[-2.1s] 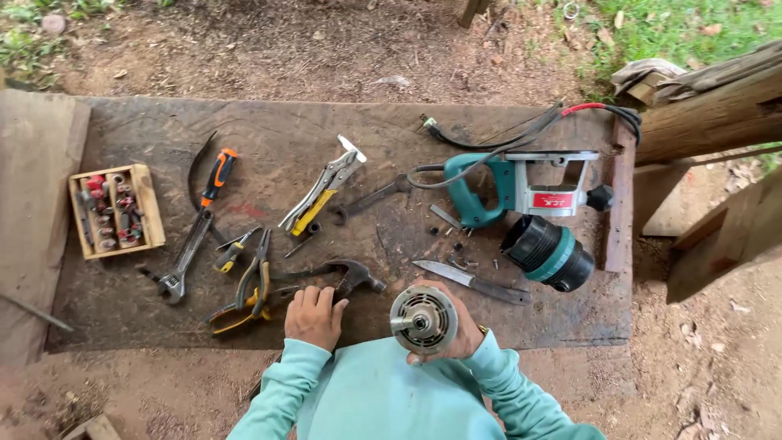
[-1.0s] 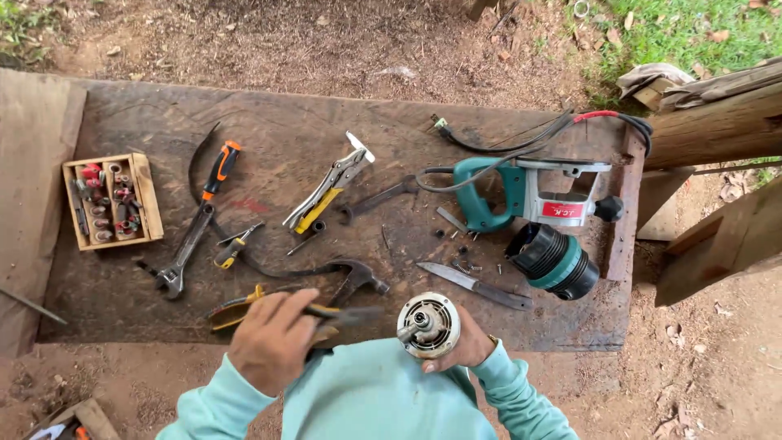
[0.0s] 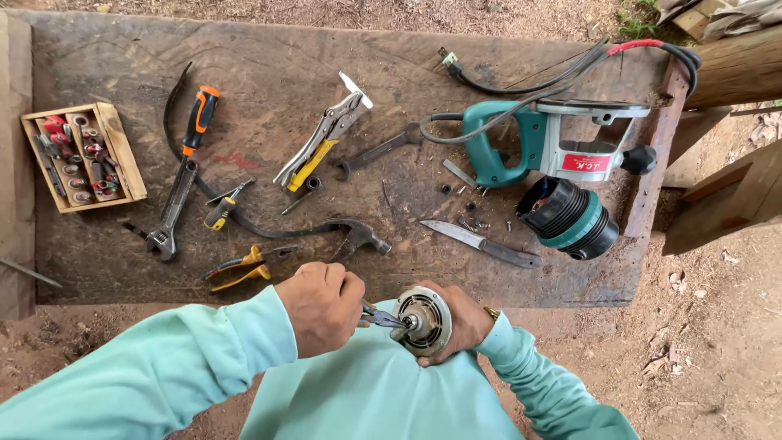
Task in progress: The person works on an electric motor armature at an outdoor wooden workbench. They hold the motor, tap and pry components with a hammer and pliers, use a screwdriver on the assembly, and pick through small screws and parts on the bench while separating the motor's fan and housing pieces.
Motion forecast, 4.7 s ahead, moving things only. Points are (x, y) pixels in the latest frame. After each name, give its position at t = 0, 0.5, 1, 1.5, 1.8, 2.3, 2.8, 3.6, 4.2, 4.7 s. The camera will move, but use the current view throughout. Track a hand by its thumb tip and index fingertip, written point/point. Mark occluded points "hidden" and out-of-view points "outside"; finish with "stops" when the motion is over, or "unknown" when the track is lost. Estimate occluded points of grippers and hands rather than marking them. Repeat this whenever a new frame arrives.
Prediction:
motor armature with round vented end plate: (423, 321) (428, 318) (428, 319) (428, 319) (429, 320) (428, 315) (432, 309) (427, 294) (427, 289) (430, 287)
left hand: (343, 315)/(335, 296) (343, 339)/(325, 320) (343, 328)/(341, 293) (350, 333)/(338, 311) (354, 336)/(335, 323) (364, 346)/(340, 327) (371, 341)/(344, 332) (368, 339)/(349, 366) (376, 334)/(359, 366) (390, 329)/(380, 364)
right hand: (423, 366)/(405, 299) (425, 360)/(414, 288) (423, 364)/(412, 295) (422, 364)/(416, 295) (421, 363)/(417, 296) (417, 358)/(423, 285) (408, 346)/(424, 282) (408, 305)/(432, 263) (405, 298)/(433, 260) (406, 295)/(438, 256)

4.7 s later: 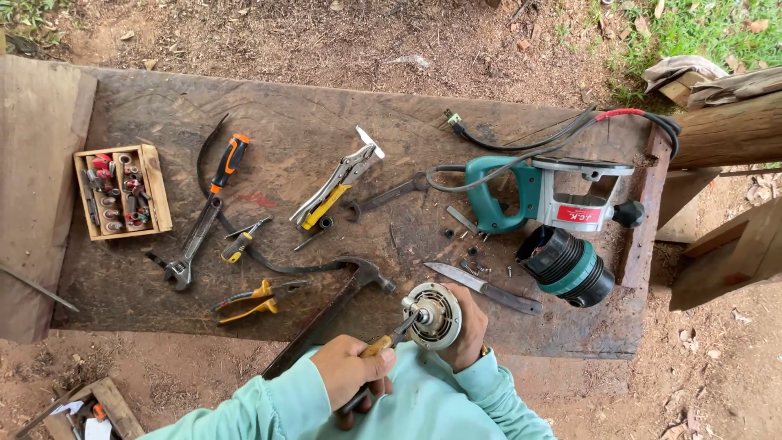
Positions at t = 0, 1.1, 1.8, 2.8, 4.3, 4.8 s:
motor armature with round vented end plate: (433, 317) (432, 327) (433, 335) (432, 332) (427, 324) (441, 311)
needle-nose pliers with worn dark handles: (380, 346) (379, 338) (386, 340) (367, 330) (362, 352) (341, 286)
left hand: (394, 355)/(383, 390) (353, 372)/(349, 348) (356, 358)/(351, 328) (349, 359)/(339, 334) (369, 355)/(352, 386) (343, 306)/(323, 302)
right hand: (409, 324)/(440, 287) (413, 350)/(423, 299) (419, 358)/(423, 304) (418, 354)/(417, 303) (409, 330)/(428, 295) (422, 329)/(434, 289)

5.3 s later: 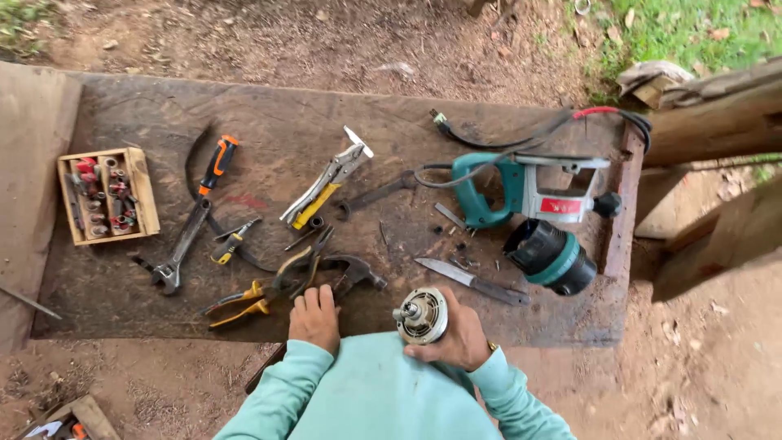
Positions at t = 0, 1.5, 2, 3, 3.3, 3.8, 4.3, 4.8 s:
motor armature with round vented end plate: (423, 317) (435, 327) (437, 326) (440, 323) (444, 329) (443, 323) stops
claw hammer: (342, 287) (351, 297) (359, 304) (357, 308) (361, 309) (325, 290) (346, 311) (342, 315)
left hand: (338, 308)/(325, 286) (368, 311)/(368, 279) (372, 329)/(379, 289) (377, 327)/(385, 292) (378, 332)/(388, 294) (356, 309)/(350, 273) (376, 334)/(380, 297) (374, 338)/(376, 301)
right hand: (407, 350)/(424, 294) (429, 356)/(421, 312) (433, 352)/(420, 304) (438, 346)/(428, 315) (436, 351)/(426, 320) (445, 338)/(431, 312) (430, 348)/(428, 316) (432, 348)/(437, 310)

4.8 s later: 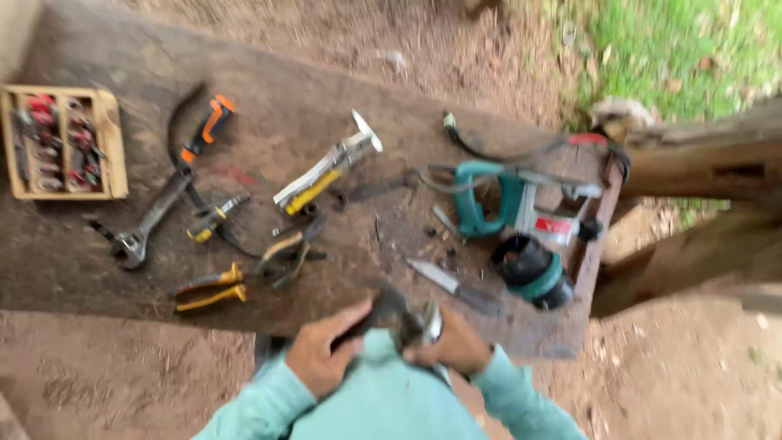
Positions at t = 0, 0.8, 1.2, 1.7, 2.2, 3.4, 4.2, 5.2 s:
claw hammer: (359, 323) (369, 320) (352, 300) (360, 309) (369, 321) (337, 300) (323, 295) (335, 287)
left hand: (358, 343)/(364, 304) (365, 337)/(371, 299) (354, 315)/(355, 283) (359, 322)/(363, 287) (362, 338)/(370, 301) (340, 318)/(334, 283) (325, 311)/(319, 276) (337, 299)/(325, 280)
right hand: (410, 356)/(416, 317) (415, 354)/(411, 324) (416, 355)/(416, 327) (416, 355)/(414, 321) (419, 357)/(415, 318) (425, 349)/(422, 331) (427, 351)/(424, 326) (425, 374)/(415, 317)

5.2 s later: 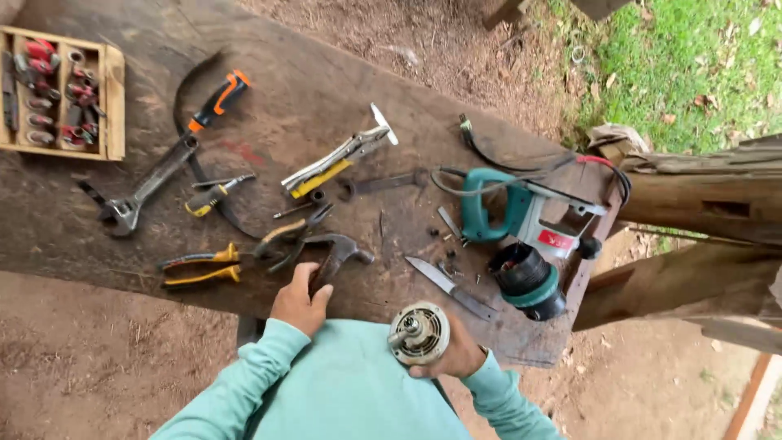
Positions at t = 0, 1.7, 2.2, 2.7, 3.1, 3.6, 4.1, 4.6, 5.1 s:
motor armature with round vented end plate: (420, 334) (405, 340) (409, 315) (413, 310) (412, 321) (405, 322) stops
claw hammer: (324, 275) (293, 272) stops
left hand: (327, 288)/(316, 267) (314, 280)/(297, 262) unknown
right hand: (413, 371)/(406, 313) (390, 380)/(405, 306) (403, 353)/(400, 293) (411, 344)/(390, 307) (396, 356)/(387, 311) (389, 358)/(389, 308) (389, 358)/(388, 313) (385, 358)/(383, 321) (381, 357)/(381, 322)

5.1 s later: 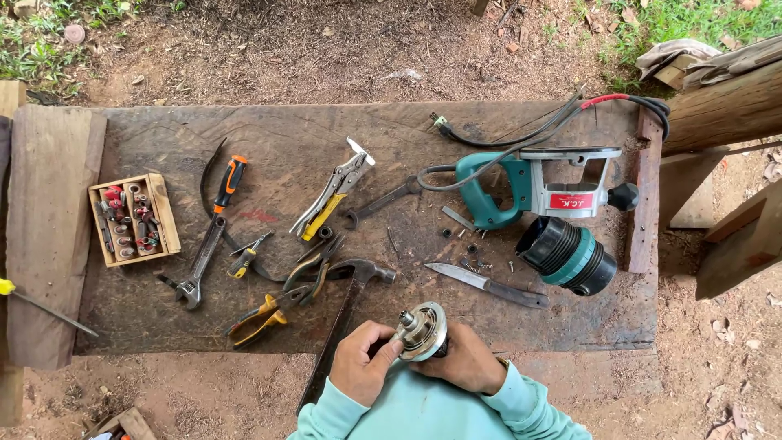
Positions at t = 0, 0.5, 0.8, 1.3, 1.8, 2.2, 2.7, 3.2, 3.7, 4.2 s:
motor armature with round vented end plate: (423, 332) (420, 330) (422, 329) (414, 329) (399, 335) (395, 341) (388, 342) (405, 344) (428, 311) (400, 320)
yellow-handled combination pliers: (268, 314) (268, 314) (268, 314) (268, 314) (268, 314) (281, 307) (259, 314) (294, 333) (277, 286) (268, 296)
left hand: (398, 344)/(395, 338) (389, 337)/(384, 330) (343, 331)/(319, 317) (329, 317)/(311, 313) (323, 280)/(309, 269) (278, 316)/(262, 301) (263, 334)/(255, 324) (272, 342)/(279, 321) (287, 309)/(272, 295) (366, 323)/(369, 293)
right hand: (413, 369)/(412, 336) (411, 360)/(409, 336) (412, 357)/(409, 333) (401, 354)/(403, 332) (387, 364)/(388, 332) (380, 367)/(384, 328) (373, 357)/(377, 326) (389, 368)/(388, 327) (405, 319)/(419, 287) (383, 326)/(394, 290)

